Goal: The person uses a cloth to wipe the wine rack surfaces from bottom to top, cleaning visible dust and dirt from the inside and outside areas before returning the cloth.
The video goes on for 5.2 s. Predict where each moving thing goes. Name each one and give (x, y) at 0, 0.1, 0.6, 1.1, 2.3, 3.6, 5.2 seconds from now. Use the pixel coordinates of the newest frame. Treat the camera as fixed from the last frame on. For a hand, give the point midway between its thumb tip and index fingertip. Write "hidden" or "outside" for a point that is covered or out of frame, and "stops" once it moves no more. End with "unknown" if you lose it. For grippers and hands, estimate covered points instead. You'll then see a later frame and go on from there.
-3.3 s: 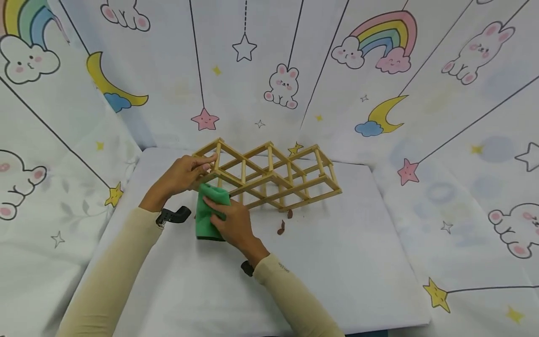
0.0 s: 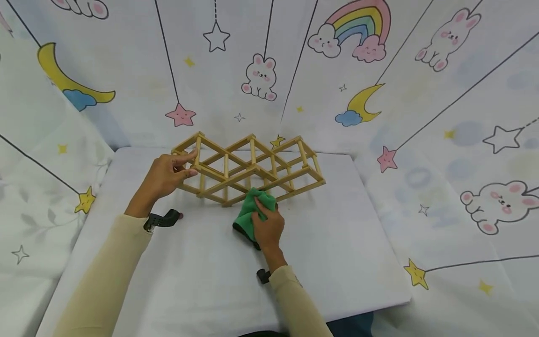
green cleaning cloth: (253, 213) (257, 212) (265, 219) (287, 205) (265, 222) (341, 170) hidden
wooden lattice wine rack: (248, 170) (249, 170) (249, 170) (248, 169) (248, 170) (239, 192) (241, 191)
left hand: (198, 161) (198, 161) (197, 161) (198, 160) (198, 160) (182, 185) (187, 180)
right hand: (260, 205) (262, 205) (269, 207) (294, 196) (272, 208) (345, 165) unknown

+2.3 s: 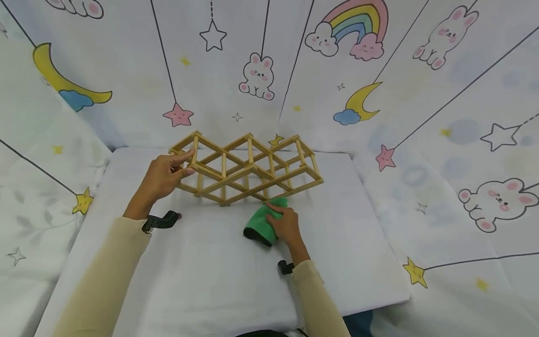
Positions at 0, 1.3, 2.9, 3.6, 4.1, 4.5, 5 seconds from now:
green cleaning cloth: (264, 222) (339, 169) hidden (277, 162) (274, 158) (275, 170) (269, 163)
wooden lattice wine rack: (246, 169) (237, 192) stops
left hand: (195, 160) (179, 185) (184, 180) stops
right hand: (270, 207) (343, 164) unknown

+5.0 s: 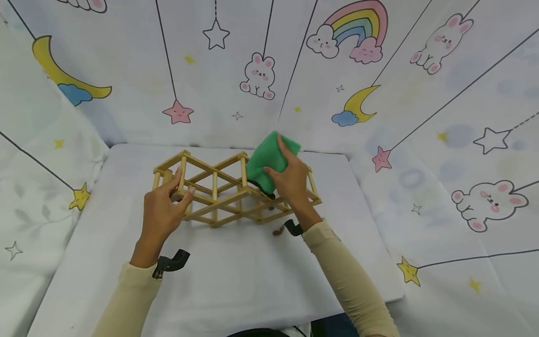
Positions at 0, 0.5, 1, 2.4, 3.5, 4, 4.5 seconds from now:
green cleaning cloth: (269, 161) (272, 153) (270, 154) (221, 155) hidden (148, 144) (152, 164)
right hand: (272, 151) (272, 146) (275, 142) (219, 142) unknown

